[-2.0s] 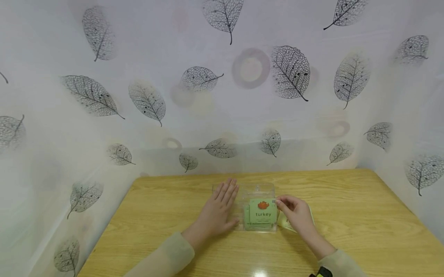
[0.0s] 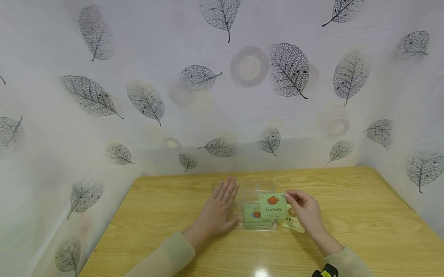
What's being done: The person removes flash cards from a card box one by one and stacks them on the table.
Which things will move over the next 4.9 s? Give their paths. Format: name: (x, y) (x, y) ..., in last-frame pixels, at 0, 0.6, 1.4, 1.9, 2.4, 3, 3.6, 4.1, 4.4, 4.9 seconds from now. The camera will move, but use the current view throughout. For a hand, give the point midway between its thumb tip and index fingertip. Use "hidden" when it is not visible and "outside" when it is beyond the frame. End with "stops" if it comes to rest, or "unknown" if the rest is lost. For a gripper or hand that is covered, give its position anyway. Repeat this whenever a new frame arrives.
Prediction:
green turkey flash card: (273, 206) (277, 205) (286, 204) (290, 204) (292, 206) (292, 210) (293, 211) (294, 212) (294, 212) (291, 216)
right hand: (285, 195) (289, 194) (299, 194) (304, 195) (306, 197) (305, 201) stops

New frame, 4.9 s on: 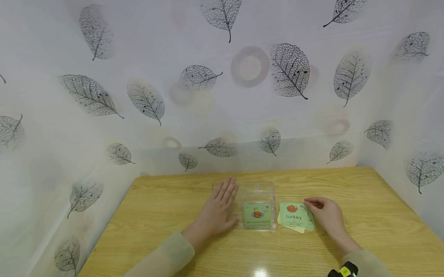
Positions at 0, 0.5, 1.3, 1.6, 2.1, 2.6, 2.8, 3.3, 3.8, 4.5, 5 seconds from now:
right hand: (306, 203) (306, 200) (304, 198) (302, 197) (296, 197) (291, 199) (289, 200) (284, 203) (280, 204) (274, 208) (273, 208)

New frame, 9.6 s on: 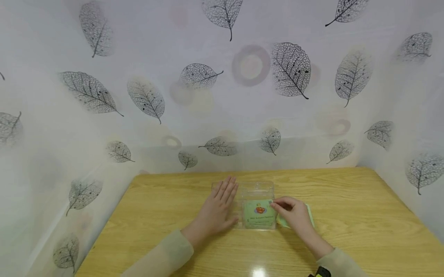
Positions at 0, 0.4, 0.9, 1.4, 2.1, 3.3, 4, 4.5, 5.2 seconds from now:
green Mid-Autumn Festival flash card: (261, 212) (261, 211) (262, 207) (264, 205) (273, 203) (287, 204) (292, 205) (294, 206) (293, 209)
right hand: (272, 204) (272, 203) (273, 200) (276, 196) (284, 193) (299, 194) (304, 196) (306, 197) (307, 203)

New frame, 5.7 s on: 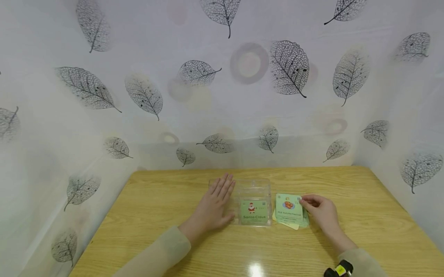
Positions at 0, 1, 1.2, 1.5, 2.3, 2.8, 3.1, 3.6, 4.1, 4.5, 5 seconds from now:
right hand: (301, 200) (303, 199) (303, 199) (302, 198) (299, 197) (293, 196) (290, 197) (284, 198) (281, 200) (279, 201) (276, 203)

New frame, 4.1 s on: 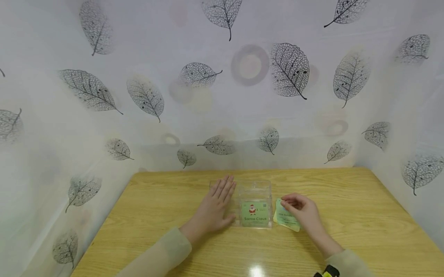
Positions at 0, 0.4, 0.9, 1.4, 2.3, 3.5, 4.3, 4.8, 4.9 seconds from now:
right hand: (282, 201) (280, 203) (277, 205) (273, 206) (270, 206) (266, 207) (267, 206) stops

